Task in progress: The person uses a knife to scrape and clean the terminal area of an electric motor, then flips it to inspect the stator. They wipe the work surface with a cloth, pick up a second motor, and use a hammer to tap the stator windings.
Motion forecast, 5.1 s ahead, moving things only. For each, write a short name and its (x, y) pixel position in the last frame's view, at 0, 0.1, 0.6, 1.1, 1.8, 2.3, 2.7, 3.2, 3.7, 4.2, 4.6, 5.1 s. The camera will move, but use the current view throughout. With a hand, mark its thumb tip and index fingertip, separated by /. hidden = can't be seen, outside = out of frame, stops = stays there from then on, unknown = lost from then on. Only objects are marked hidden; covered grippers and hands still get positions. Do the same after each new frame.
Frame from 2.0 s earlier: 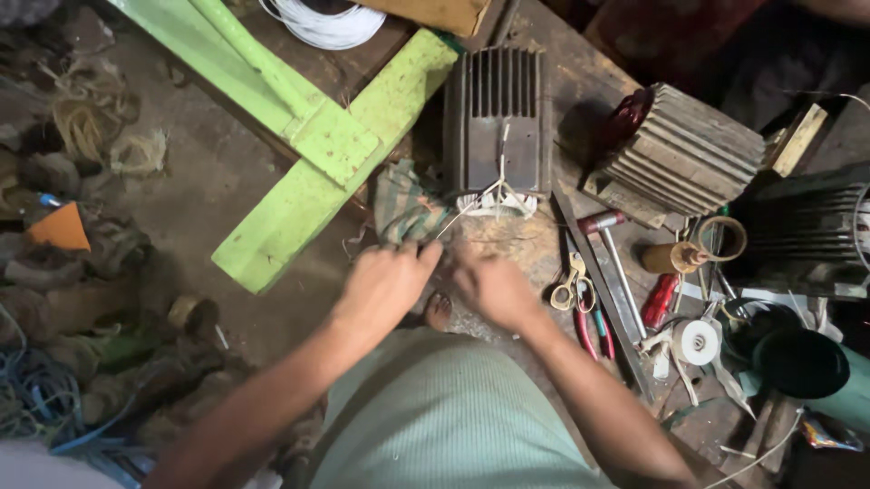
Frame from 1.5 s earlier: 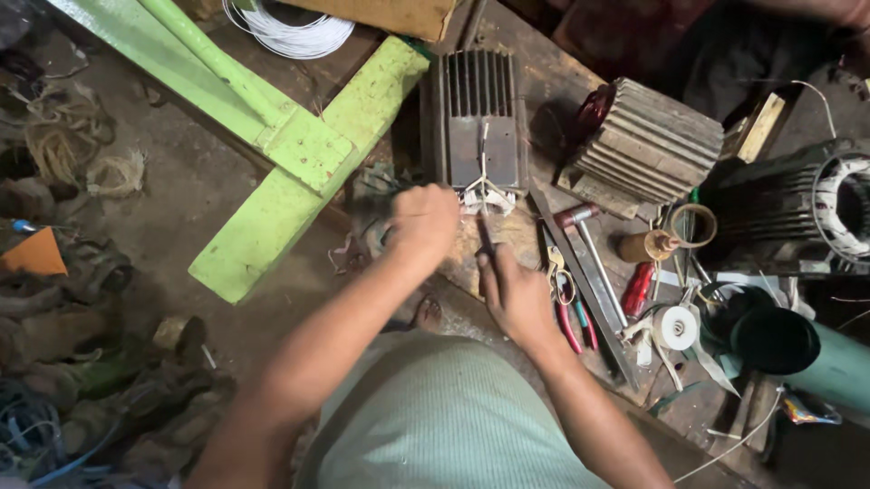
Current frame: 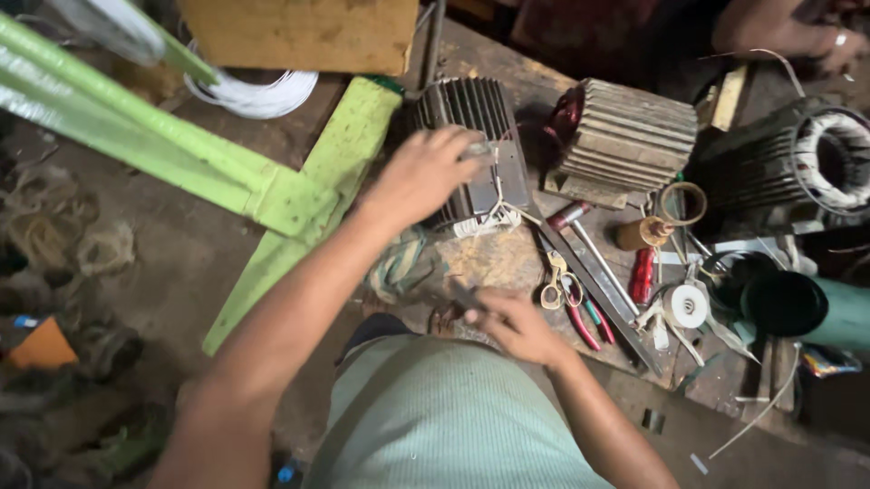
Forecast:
flat scraping knife blade: (465, 296) (437, 293) (537, 235) (513, 243) (461, 302) (427, 314) hidden hidden hidden hidden hidden (436, 282)
left hand: (470, 171)/(477, 152) (502, 172)/(511, 137) (529, 146)/(520, 132) (451, 217)/(452, 206) (481, 173)/(474, 169) (454, 233)/(460, 244) (421, 277)/(418, 278) (418, 284)/(415, 281) (420, 293)/(419, 288) (418, 292)/(428, 274) (402, 299)/(407, 289) (422, 298)/(427, 296)
right hand: (465, 318)/(478, 314) (455, 316)/(459, 310) (529, 236)/(529, 211) (481, 254)/(495, 231) (447, 293)/(451, 290) (444, 335)/(443, 317) (462, 282)/(462, 273) (462, 278)/(461, 264) (455, 277)/(445, 252) (471, 258)/(473, 246) (454, 283)/(448, 266) (463, 294)/(448, 276)

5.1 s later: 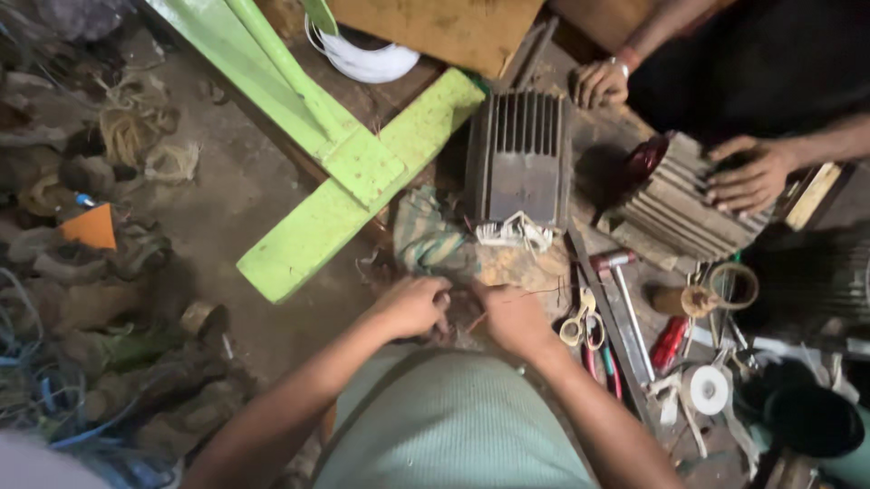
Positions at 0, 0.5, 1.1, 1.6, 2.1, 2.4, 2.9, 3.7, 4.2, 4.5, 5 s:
flat scraping knife blade: (462, 281) (460, 287) (470, 286) (477, 286) (511, 236) (497, 244) (471, 259) (519, 270) (519, 264) (519, 260) (502, 262)
left hand: (444, 292)/(448, 292) (427, 283)/(441, 271) (433, 290)/(451, 278) (447, 287)/(453, 278) (449, 278)/(462, 264) (451, 286)/(454, 275) (436, 277)/(456, 264) (439, 274)/(457, 261) (430, 281)/(443, 270) (457, 266)/(466, 258) (435, 284)/(442, 277)
right hand: (484, 301)/(475, 279) (471, 294)/(473, 267) (496, 289)/(490, 258) (482, 301)/(481, 275) (505, 271)/(512, 261) (495, 281)/(500, 268) (495, 277)/(503, 271) (522, 286)/(536, 282) (501, 297)/(509, 290) (511, 279)/(525, 278) (489, 288)/(490, 270)

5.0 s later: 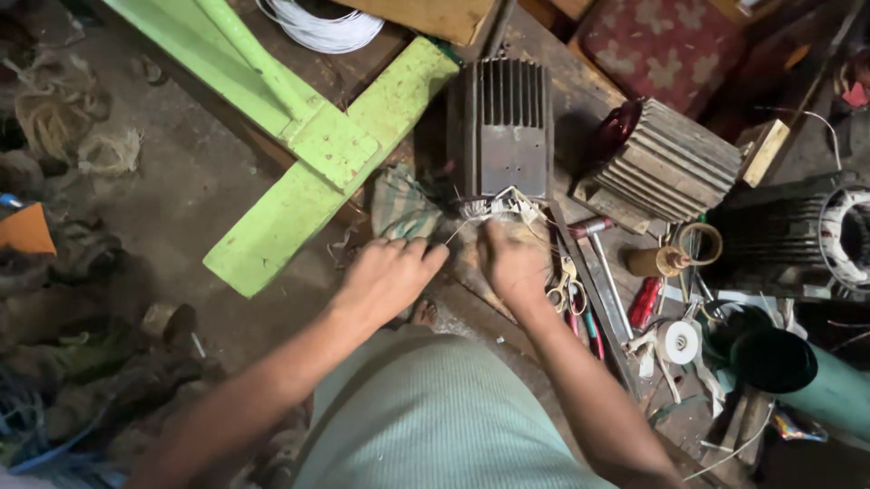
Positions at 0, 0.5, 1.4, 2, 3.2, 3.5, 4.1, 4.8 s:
flat scraping knife blade: (483, 238) (446, 244) (488, 251) (517, 257) (459, 269) (445, 272) hidden hidden
left hand: (418, 265)/(424, 258) (412, 263)/(433, 247) (413, 265)/(437, 250) (471, 213)/(471, 203) (437, 268)/(436, 262) (427, 271)/(429, 263) (414, 261)/(435, 243) (430, 252)/(445, 239)
right hand: (471, 265)/(471, 247) (468, 259)/(478, 247) (458, 263)/(471, 238) (508, 275)/(513, 279) (462, 266)/(473, 244) (457, 275)/(460, 246) (468, 258)/(478, 248) (492, 243)/(498, 230)

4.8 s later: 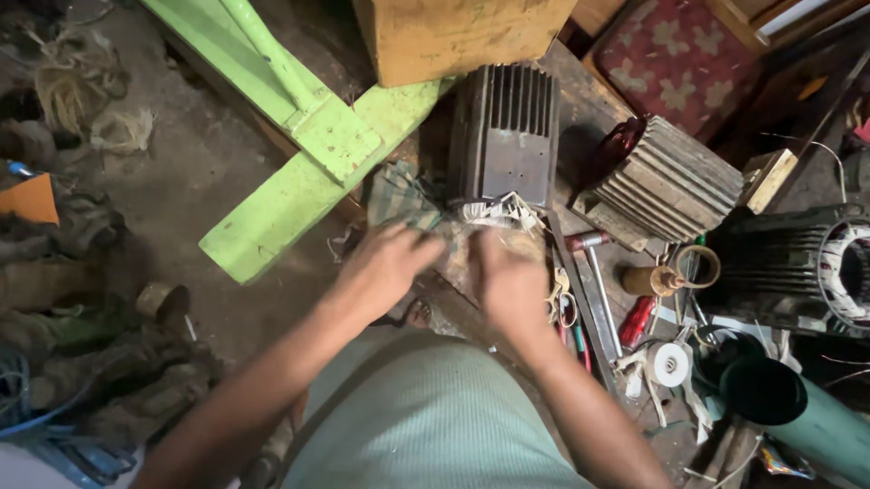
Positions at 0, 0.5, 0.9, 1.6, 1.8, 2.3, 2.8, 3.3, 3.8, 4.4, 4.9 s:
flat scraping knife blade: hidden hidden (446, 271) (493, 238) (483, 251) (471, 249) (460, 247) (451, 246) (496, 225) (464, 233) (438, 240)
left hand: (423, 251)/(440, 240) (419, 263)/(426, 254) (430, 268)/(429, 263) (416, 263)/(425, 255) (423, 267)/(431, 263) (415, 260)/(426, 256) (428, 262)/(434, 254) (426, 268)/(435, 260) (431, 245)/(438, 239) (419, 264)/(424, 254) (407, 257)/(428, 247)
right hand: (486, 248)/(493, 236) (458, 264)/(469, 245) (459, 276)/(464, 259) (491, 268)/(502, 267) (497, 276)/(509, 268) (469, 259)/(479, 246) (456, 268)/(469, 256) (472, 266)/(472, 238) (486, 249)/(494, 243) (450, 257)/(462, 244) (448, 256)/(465, 240)

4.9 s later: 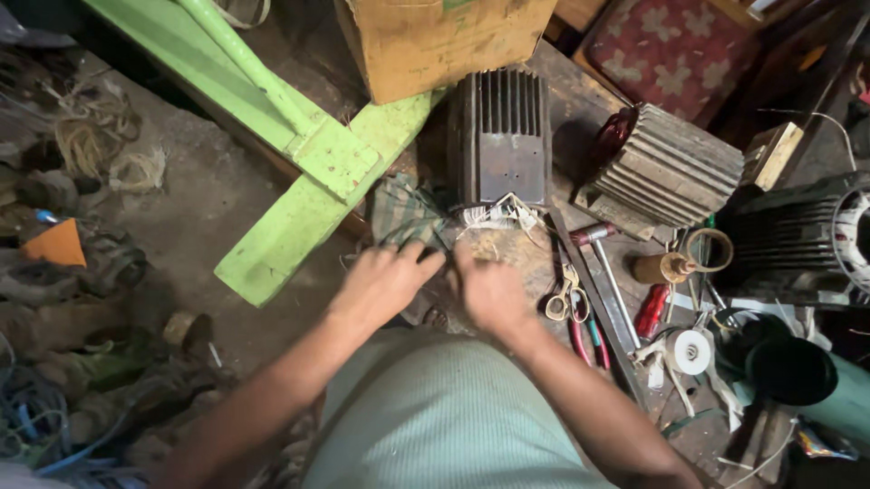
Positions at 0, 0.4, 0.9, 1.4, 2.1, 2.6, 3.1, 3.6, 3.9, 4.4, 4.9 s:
dark finned motor stator with white windings: (500, 147) (500, 147) (500, 147) (500, 147) (500, 147) (500, 147) (500, 147) (494, 155) (523, 168) (501, 153) (532, 163)
flat scraping knife blade: (444, 247) (479, 254) (527, 263) (490, 275) (445, 289) (526, 259) (523, 254) (530, 247) (534, 243) (543, 233) (543, 233)
left hand: (414, 266)/(434, 254) (421, 271)/(425, 262) (471, 204)/(465, 199) (427, 263)/(424, 266) (399, 301)/(393, 297) (255, 196)/(317, 160) (379, 105)/(432, 105) (499, 222)/(518, 200) (513, 223)/(526, 222) (466, 234)/(497, 199) (501, 230)/(525, 216)
right hand: (456, 262)/(471, 244) (454, 270)/(464, 248) (519, 281)/(528, 286) (460, 261)/(471, 245) (466, 308)/(468, 288) (535, 283)/(540, 269) (526, 278)/(556, 251) (509, 239)/(545, 198) (495, 257)/(555, 234) (479, 235)/(519, 203) (496, 237)/(549, 207)

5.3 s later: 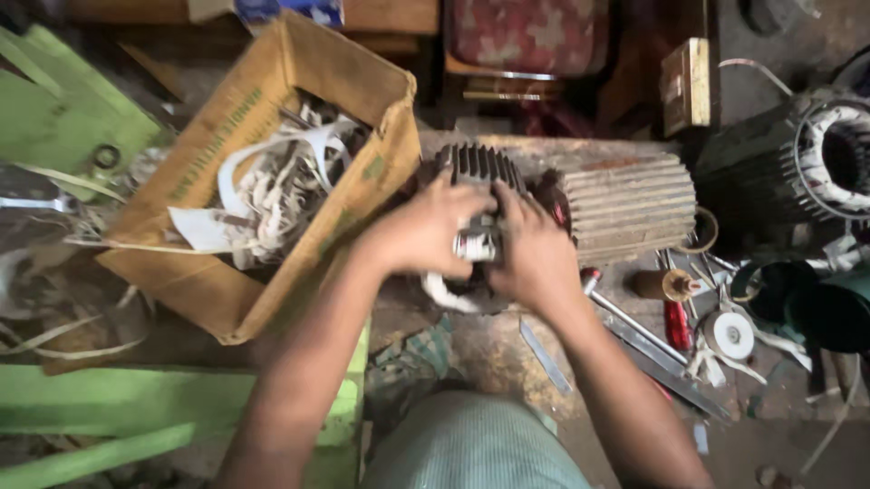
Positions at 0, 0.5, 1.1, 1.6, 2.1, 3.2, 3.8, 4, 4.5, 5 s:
dark finned motor stator with white windings: (473, 224) (493, 155) (495, 162) (487, 164) (480, 189) stops
flat scraping knife blade: (545, 357) (545, 357) (545, 357) (545, 357) hidden (569, 361) (677, 375) stops
green striped cloth: (415, 356) (415, 356) (415, 356) (415, 356) (415, 356) (402, 386) (425, 370) (482, 397) outside (534, 377)
steel ruler: (652, 360) (652, 360) (652, 360) (603, 335) (598, 334) (708, 320) stops
small red-headed hammer: (618, 311) (618, 311) (618, 311) (618, 311) (595, 299) (693, 307) stops
brass-handled scissors: (600, 365) (600, 365) (600, 365) (600, 365) (590, 362) (701, 359) stops
red-handled pliers: (639, 389) (639, 389) (639, 389) (630, 387) (622, 384) (733, 378) stops
left hand: (462, 268)/(488, 204) (501, 112)/(500, 75) (489, 121)/(473, 84) (481, 179)/(458, 125) (577, 367)/(576, 308) (449, 339)/(431, 322) (375, 347)/(367, 332) (445, 387)/(434, 366) outside (495, 323)/(463, 271)
right hand: (494, 261)/(505, 183) (506, 117)/(507, 84) (502, 134)/(524, 67) (604, 346)/(621, 322) (617, 329)/(621, 309) (559, 374)/(551, 341) (593, 373)/(610, 339) (555, 420)/(574, 360) outside (581, 332)/(612, 300)

